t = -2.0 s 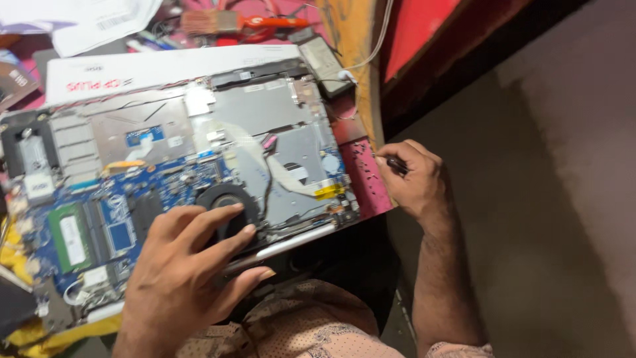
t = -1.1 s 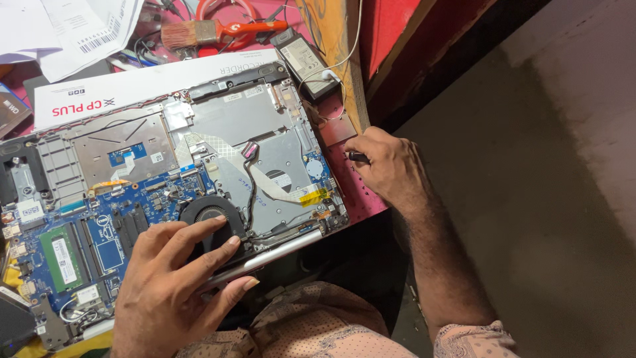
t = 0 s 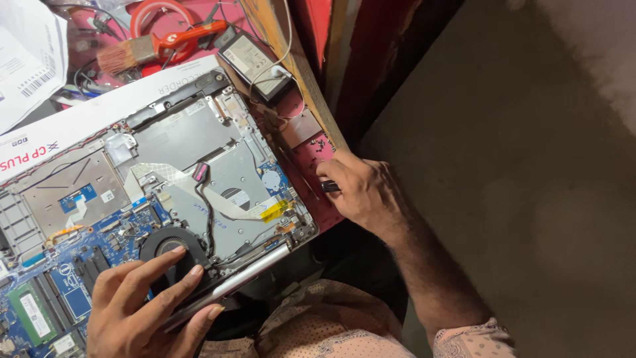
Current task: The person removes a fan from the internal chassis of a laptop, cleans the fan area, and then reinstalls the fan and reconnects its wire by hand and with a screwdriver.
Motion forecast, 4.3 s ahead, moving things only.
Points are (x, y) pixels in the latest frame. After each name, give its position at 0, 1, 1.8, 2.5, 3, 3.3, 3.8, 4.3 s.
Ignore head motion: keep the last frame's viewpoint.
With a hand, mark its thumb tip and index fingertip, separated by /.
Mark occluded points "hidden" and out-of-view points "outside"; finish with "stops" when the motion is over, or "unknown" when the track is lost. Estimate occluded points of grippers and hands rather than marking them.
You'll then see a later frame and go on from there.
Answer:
small black-handled screwdriver: (330, 186) hidden (231, 262) (228, 266) (233, 263) (233, 261) (225, 271) (242, 258)
left hand: (213, 310)/(195, 273) (221, 306)/(200, 271) (211, 319)/(185, 283) (211, 319)/(186, 292) (215, 320)/(188, 297) (215, 322)/(187, 298) (217, 319)/(191, 296) (222, 320)/(195, 299)
right hand: (324, 180)/(325, 170) (327, 187)/(323, 191) (236, 253)/(205, 255) (231, 255)/(206, 253) (237, 250)/(207, 252) (235, 247)/(208, 251) (229, 260)/(198, 259) (247, 248)/(211, 248)

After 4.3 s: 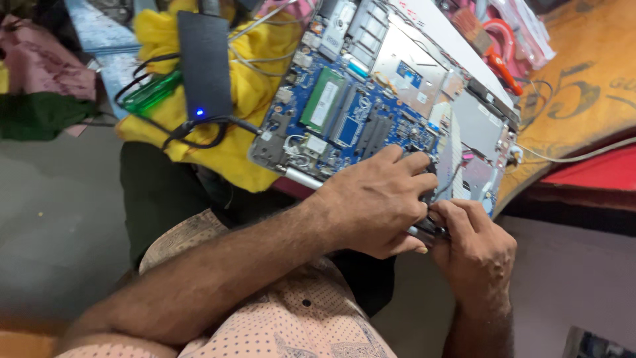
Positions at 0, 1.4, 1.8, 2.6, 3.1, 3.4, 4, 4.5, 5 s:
small black-handled screwdriver: (440, 231) (448, 232) (448, 232) (445, 232) (458, 236) (468, 223) (439, 210) (516, 262) (478, 240)
left hand: (413, 254)/(399, 217) (417, 254)/(400, 215) (413, 251)/(400, 212) (412, 252)/(404, 212) (411, 246)/(399, 212) (414, 239)/(401, 205) (418, 232)/(432, 199) (407, 225)/(427, 198) (404, 227)/(423, 199)
right hand: (440, 228)/(438, 205) (435, 209)/(440, 203) (434, 207)/(440, 202) (428, 206)/(440, 207) (437, 216)/(455, 199) (451, 206)/(462, 195) (436, 213)/(446, 198) (512, 245)/(520, 246) (475, 232)/(485, 226)

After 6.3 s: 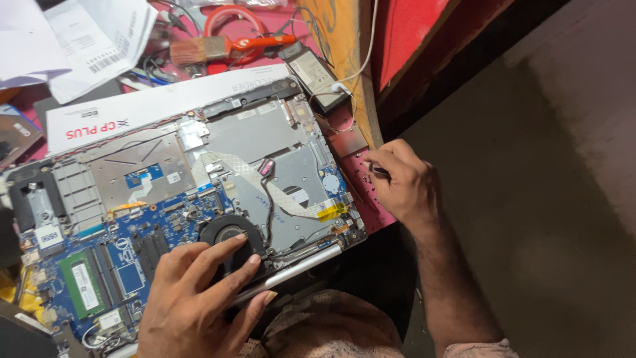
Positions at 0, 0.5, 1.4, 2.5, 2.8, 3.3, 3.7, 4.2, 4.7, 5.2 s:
small black-handled screwdriver: (379, 171) (360, 157) (351, 328) (333, 326) (366, 339) (340, 356) outside outside (284, 253) (289, 241)
left hand: (266, 297)/(254, 261) (268, 296)/(252, 262) outside (272, 333)/(274, 331) (272, 340)/(272, 342) (274, 343)/(268, 344) (272, 341)/(265, 340) (272, 328)/(264, 329) (275, 246)/(276, 244) (279, 244)/(280, 242)
right hand: (376, 161)/(372, 154) (365, 157)/(358, 150) (325, 328)/(326, 330) (333, 330)/(331, 282) (371, 355)/(405, 305) (384, 346)/(325, 340) outside outside (285, 252)/(283, 232) (289, 246)/(289, 216)

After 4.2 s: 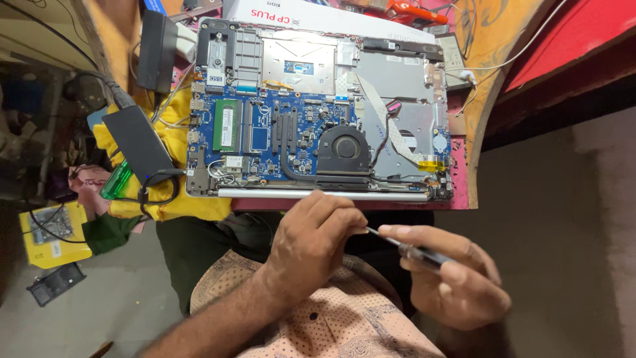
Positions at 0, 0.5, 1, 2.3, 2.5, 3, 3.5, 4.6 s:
small black-handled screwdriver: (415, 253) (416, 159) (420, 154) (416, 152) (417, 152) (407, 155) (405, 159) (399, 144)
left hand: (359, 225)/(357, 220) (373, 173)/(376, 170) (374, 174)/(375, 173) (363, 171)/(375, 173) (363, 171)/(375, 174) (363, 170)/(373, 175) (353, 168)/(369, 159) (221, 279)/(224, 273)
right hand: (409, 269)/(448, 263) (407, 164)/(438, 134) (410, 162)/(442, 127) (407, 161)/(438, 126) (406, 160)/(438, 126) (401, 164)/(435, 143) (407, 169)/(435, 154) (389, 156)/(428, 141)

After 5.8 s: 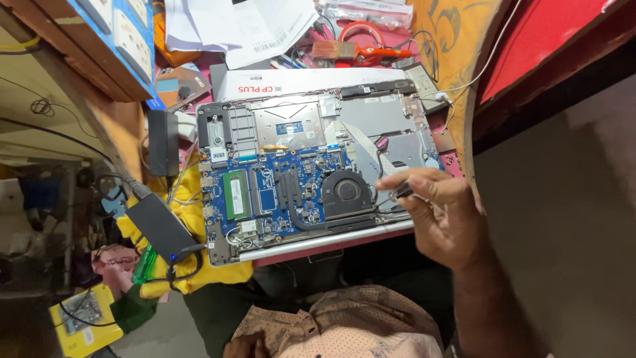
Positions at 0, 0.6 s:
left hand: (257, 330)/(258, 324) (332, 279)/(322, 262)

